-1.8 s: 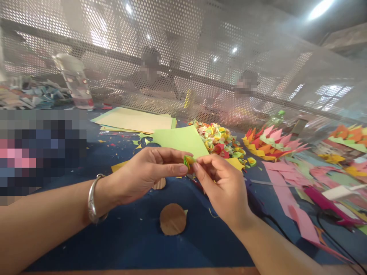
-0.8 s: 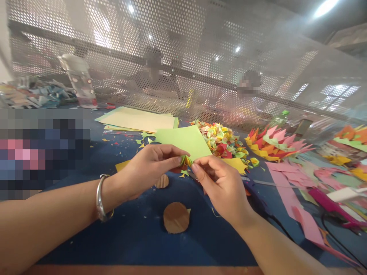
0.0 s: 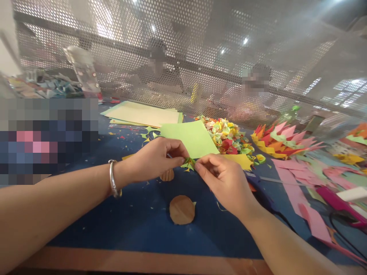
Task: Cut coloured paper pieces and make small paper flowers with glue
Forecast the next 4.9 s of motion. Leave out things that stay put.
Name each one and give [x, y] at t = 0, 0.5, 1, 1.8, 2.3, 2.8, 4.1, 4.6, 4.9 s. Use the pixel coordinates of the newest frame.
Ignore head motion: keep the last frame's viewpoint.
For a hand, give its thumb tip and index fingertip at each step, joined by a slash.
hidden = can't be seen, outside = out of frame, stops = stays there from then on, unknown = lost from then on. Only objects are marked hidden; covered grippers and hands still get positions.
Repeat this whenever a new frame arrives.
yellow paper sheet: [130, 157] [130, 157] [144, 162] [150, 153] [164, 156] [166, 158] [169, 152] stops
dark red thread snips: [207, 176] [207, 176] [207, 176] [207, 176] [220, 176] [212, 142] [206, 146] stops
left hand: [187, 161]/[187, 163] [177, 151]/[181, 151] [163, 157]/[154, 146] [163, 145]/[155, 143] [183, 152]/[175, 147] [189, 155]/[185, 159] [190, 149]/[186, 160] stops
right hand: [197, 165]/[197, 173] [198, 162]/[200, 171] [206, 158]/[206, 165] [228, 197]/[239, 207] [228, 190]/[226, 191] [206, 157]/[212, 166] [204, 159]/[207, 168] [204, 158]/[208, 170] [204, 157]/[211, 171]

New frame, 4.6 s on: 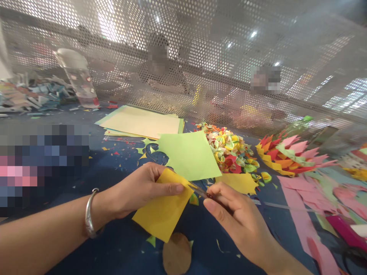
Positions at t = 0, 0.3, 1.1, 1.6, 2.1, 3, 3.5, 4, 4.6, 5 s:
yellow paper sheet: [164, 205] [165, 205] [164, 219] [165, 219] [164, 225] [163, 231] [165, 228] [170, 228] [170, 231] [170, 234]
dark red thread snips: [208, 196] [206, 196] [204, 197] [204, 197] [204, 199] [204, 203] stops
left hand: [189, 188]/[184, 198] [190, 189]/[185, 198] [191, 192]/[188, 203] [192, 193]/[186, 207] [193, 197]/[187, 210] [193, 205]/[189, 217] [194, 202]/[190, 211] [192, 200]/[191, 213] [193, 203]/[193, 214] [193, 203]/[193, 215]
right hand: [205, 198]/[209, 208] [205, 198]/[212, 212] [203, 200]/[211, 213] [203, 200]/[210, 213] [203, 202]/[210, 214] [202, 205]/[210, 219] [202, 205]/[211, 218] [202, 206]/[212, 218] [202, 206]/[210, 217] [202, 206]/[209, 217]

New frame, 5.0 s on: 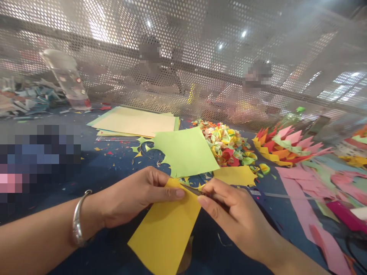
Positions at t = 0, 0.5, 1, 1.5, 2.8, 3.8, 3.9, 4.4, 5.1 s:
yellow paper sheet: [166, 228] [165, 229] [166, 233] [164, 239] [170, 239] [165, 246] [165, 246] [161, 242] [152, 239]
left hand: [190, 195]/[191, 208] [189, 191]/[191, 206] [190, 195]/[190, 210] [191, 195]/[190, 211] [191, 194]/[193, 208] [192, 200]/[192, 217] [191, 200]/[191, 217] [189, 201]/[186, 220] [187, 203]/[179, 214]

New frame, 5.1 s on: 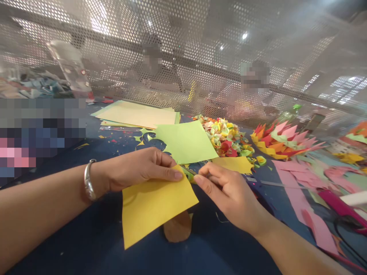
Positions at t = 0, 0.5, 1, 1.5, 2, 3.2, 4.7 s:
yellow paper sheet: [157, 202] [155, 205] [154, 205] [137, 180] [129, 174] stops
dark red thread snips: [197, 177] [196, 177] [196, 176] [204, 170] [205, 169] [201, 193] hidden
thin yellow paper strip: hidden hidden [184, 163] [181, 165] [179, 166] [177, 142] [193, 162]
left hand: [188, 177]/[180, 188] [190, 180]/[180, 189] [189, 179]/[179, 189] [159, 159]/[159, 161] [173, 167]/[173, 163] [181, 152]/[175, 155] [197, 171]/[195, 178]
right hand: [195, 178]/[203, 189] [194, 178]/[202, 189] [194, 177]/[202, 189] [202, 172]/[209, 184] [197, 173]/[207, 180] [193, 198]/[204, 200] [197, 183]/[190, 184]

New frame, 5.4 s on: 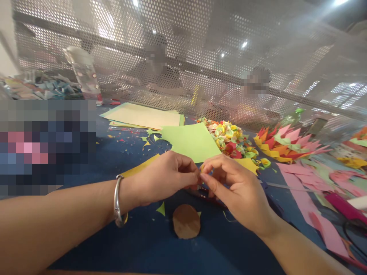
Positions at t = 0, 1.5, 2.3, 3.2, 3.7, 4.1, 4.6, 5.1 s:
thin yellow paper strip: [201, 171] [202, 175] [201, 171] [201, 179] [202, 178] [203, 170] [204, 177] [202, 176]
left hand: [202, 180]/[202, 187] [203, 183]/[199, 189] [204, 184]/[198, 187] [202, 187]/[199, 191] [202, 187]/[199, 192] [203, 183]/[198, 187] [206, 185]/[201, 188] [207, 181]/[199, 175]
right hand: [204, 176]/[205, 179] [202, 172]/[208, 173] [198, 173]/[200, 176] [201, 172]/[206, 178] [203, 170]/[208, 177] [208, 164]/[210, 176] [206, 168]/[208, 178] [204, 168]/[206, 177]

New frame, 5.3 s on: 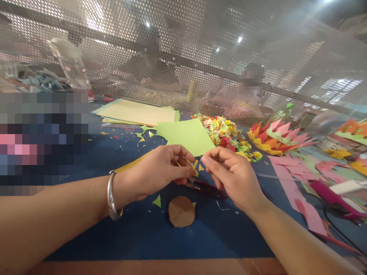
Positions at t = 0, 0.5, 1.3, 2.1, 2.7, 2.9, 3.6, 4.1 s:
thin yellow paper strip: [196, 164] [188, 154] [185, 151] [184, 146] [185, 147] [187, 148] [186, 151] [192, 154]
thin blue glue applicator stick: hidden [218, 177] [218, 177] [219, 179] [240, 184] [242, 174] [232, 161] [226, 151]
left hand: [198, 170]/[193, 164] [193, 160]/[186, 159] [190, 155]/[181, 156] [192, 149]/[181, 152] [193, 149]/[182, 152] [195, 151]/[183, 155] [194, 154]/[184, 157] [199, 158]/[189, 158]
right hand: [203, 156]/[206, 166] [217, 151]/[219, 160] [243, 179]/[245, 187] [228, 184]/[231, 190] [252, 191]/[257, 198] [258, 179]/[256, 184] unknown

